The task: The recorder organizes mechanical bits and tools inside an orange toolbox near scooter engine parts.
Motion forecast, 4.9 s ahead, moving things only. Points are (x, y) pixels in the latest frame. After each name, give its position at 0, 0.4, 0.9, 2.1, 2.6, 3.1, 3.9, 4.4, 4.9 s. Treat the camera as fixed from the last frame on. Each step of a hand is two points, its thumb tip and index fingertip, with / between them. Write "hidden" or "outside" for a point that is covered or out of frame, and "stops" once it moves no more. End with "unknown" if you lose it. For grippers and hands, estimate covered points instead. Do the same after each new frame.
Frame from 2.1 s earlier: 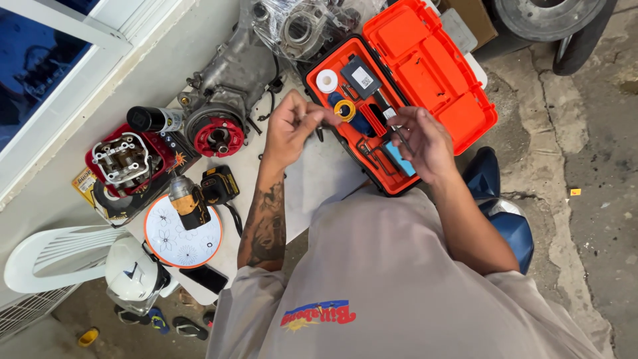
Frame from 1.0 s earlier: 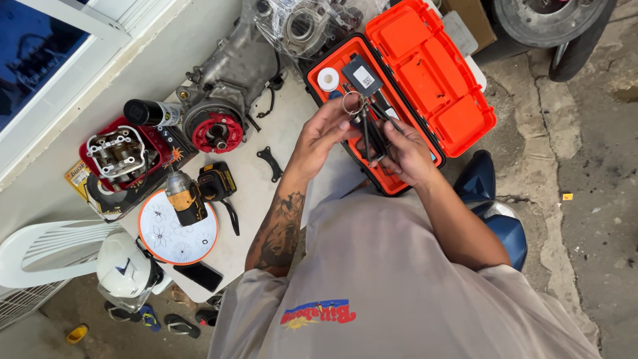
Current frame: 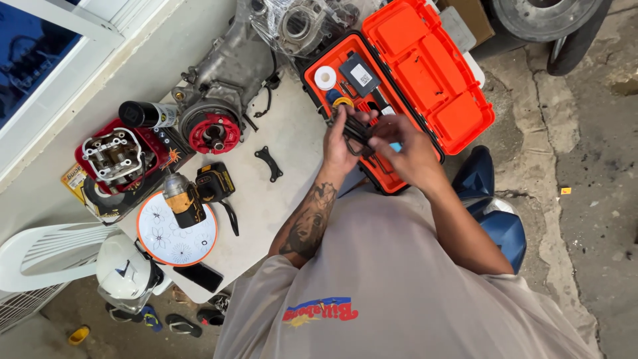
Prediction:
black hex key set on a ring: (355, 132) (357, 142) (359, 141) (343, 145) (330, 145) (326, 145) (350, 158) (341, 152) (349, 133)
left hand: (338, 108)/(351, 114) (355, 116)/(374, 113) (342, 112)/(369, 114) (328, 116)/(344, 125) (316, 116)/(326, 125) (319, 120)/(326, 125) (351, 125)/(362, 132) (342, 119)/(343, 132) (368, 133)/(358, 143)
right hand: (373, 143)/(380, 124) (390, 134)/(386, 117) (355, 115)/(355, 111) (353, 148)/(348, 141) (364, 162)/(363, 152) (369, 164)/(365, 149) (360, 156)/(356, 146) (384, 167)/(402, 129) (392, 162)/(404, 133)

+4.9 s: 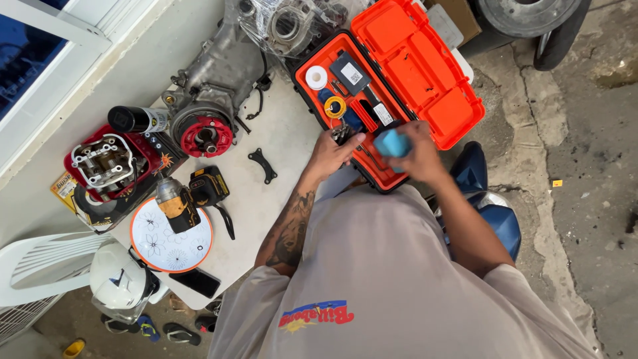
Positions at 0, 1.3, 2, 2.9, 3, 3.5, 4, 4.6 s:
black hex key set on a ring: (342, 135) hidden (340, 127) (332, 153) (333, 154) (343, 157) stops
small light blue box: (392, 145) (430, 136) (395, 144) (381, 140) (381, 141) (389, 147) (384, 143) (383, 143)
small light blue box: (402, 143) (445, 124) (415, 132) (417, 138) stops
left hand: (361, 134)/(352, 144) (375, 147)/(369, 150) (349, 135)/(342, 128) (336, 137)/(345, 131) (335, 137)/(342, 134) (347, 134)/(354, 135) (339, 126)/(343, 135) (340, 135)/(343, 136)
right hand: (387, 162)/(397, 133) (423, 141)/(436, 120) (393, 155)/(401, 131) (376, 148)/(380, 143) (376, 150)/(379, 146) (373, 148)/(372, 146) (382, 162)/(380, 151) (379, 161)/(382, 158)

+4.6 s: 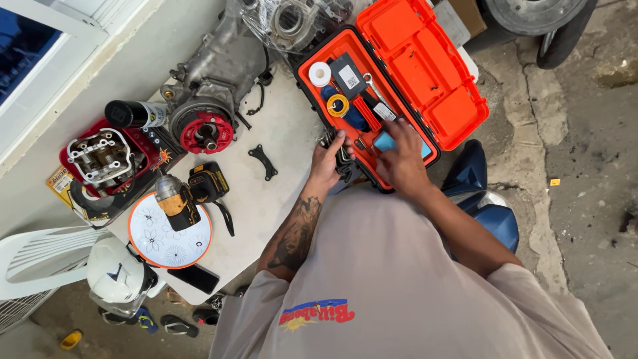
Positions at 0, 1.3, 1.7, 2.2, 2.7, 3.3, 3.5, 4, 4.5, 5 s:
black hex key set on a ring: (342, 155) (347, 153) (357, 129) (387, 179) (380, 169) (372, 157) (369, 153) (377, 153) stops
small light blue box: (385, 143) (391, 149) (390, 148) (394, 141) (400, 142) (398, 147) stops
left hand: (342, 133)/(345, 135) (342, 126)/(350, 125) (377, 125)/(375, 126) (394, 184)/(393, 167) (393, 196)/(388, 162) (378, 177)/(385, 157) (364, 148)/(360, 134) (374, 160)/(371, 135) (365, 156)/(365, 142) (371, 148)/(366, 137)
right hand: (380, 161)/(383, 157) (354, 157)/(356, 149) (388, 160)/(403, 128) (398, 155)/(405, 132) (402, 158)/(407, 132) (408, 155)/(414, 136) (384, 169)/(383, 162) (385, 174)/(389, 165) (390, 177)/(393, 170) (387, 107)/(389, 98)

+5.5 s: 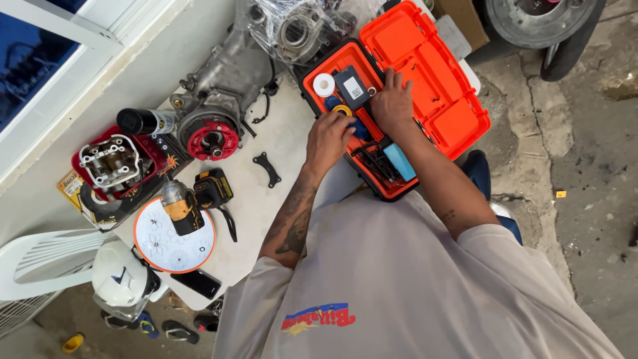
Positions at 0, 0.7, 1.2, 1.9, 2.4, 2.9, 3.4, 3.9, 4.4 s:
clear case of blue rotary bits: (351, 88) (356, 85) (358, 82) (312, 120) (314, 126) (314, 124) (314, 126) (316, 132) (333, 129)
silver combination wrench: (376, 97) (376, 97) (376, 97) (376, 97) (386, 104) (397, 111) (424, 126) (427, 133) (430, 140)
left hand: (354, 129)/(352, 121) (349, 94)/(363, 80) (355, 99)/(362, 66) (296, 112)/(317, 108) (295, 117)/(318, 112) (295, 117)/(319, 111) (304, 120)/(313, 111) (307, 129)/(312, 125) (326, 127)/(329, 124)
right hand: (379, 100)/(385, 98) (376, 101)/(382, 92) (372, 107)/(381, 103) (371, 90)/(382, 86) (369, 98)/(372, 76) (389, 87)/(393, 82) (378, 121)/(378, 110) (377, 119)/(384, 110) (379, 127)/(388, 120)

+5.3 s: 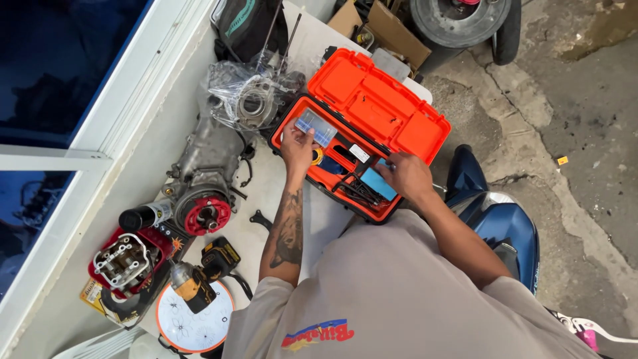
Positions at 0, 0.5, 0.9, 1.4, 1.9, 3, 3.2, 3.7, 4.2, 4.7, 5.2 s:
clear case of blue rotary bits: (316, 128) (331, 111) (352, 128) (321, 158) (323, 157) (283, 173) (273, 183) (277, 182) (285, 182) (292, 174) (306, 174)
silver combination wrench: (429, 183) hidden hidden hidden (368, 95) (346, 121) stops
left hand: (313, 130)/(298, 118) (321, 115)/(313, 96) (335, 125)/(343, 103) (301, 153)/(315, 136) (302, 154)/(312, 136) (259, 174)/(269, 154) (249, 183)/(261, 162) (255, 182)/(263, 161) (264, 184)/(275, 162) (264, 170)/(290, 152) (293, 163)/(301, 149)
right hand: (378, 167)/(389, 164) (344, 124)/(344, 120) (356, 144)/(371, 130) (367, 93)/(381, 87) (363, 100)/(365, 87) (320, 214)/(320, 180) (307, 156)/(310, 150) (297, 147)/(298, 142) (301, 144)/(300, 137) (295, 153)/(290, 150) (302, 168)/(295, 161)

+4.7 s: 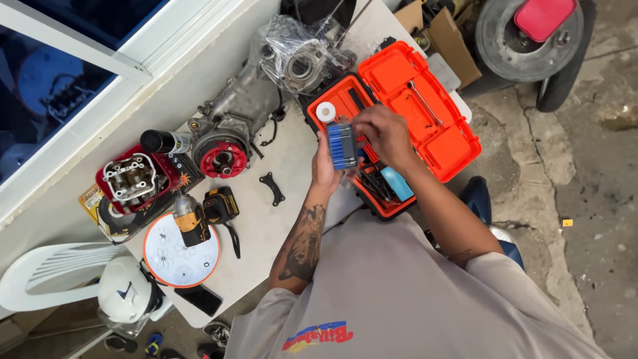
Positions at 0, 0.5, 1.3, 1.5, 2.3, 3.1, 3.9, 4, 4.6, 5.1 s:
clear case of blue rotary bits: (342, 147) (356, 150) (331, 151) (328, 150) (338, 145) (349, 143) (327, 139) (323, 140) (324, 140) (334, 139)
left hand: (317, 133)/(346, 124) (348, 136)/(358, 125) (318, 140)/(332, 132) (320, 138)/(329, 129) (319, 137)/(345, 125) (329, 136)/(346, 117) (318, 131)/(326, 119) (312, 133)/(322, 118) (309, 137)/(323, 119) (318, 136)/(331, 115)
right hand: (359, 126)/(356, 121) (362, 142)/(359, 132) (366, 117)/(366, 110) (354, 119)/(354, 112) (358, 127)/(358, 118) (357, 140)/(354, 133) (367, 112)/(370, 107) (361, 119)/(362, 111) (351, 118)/(353, 113) (366, 116)/(366, 111)

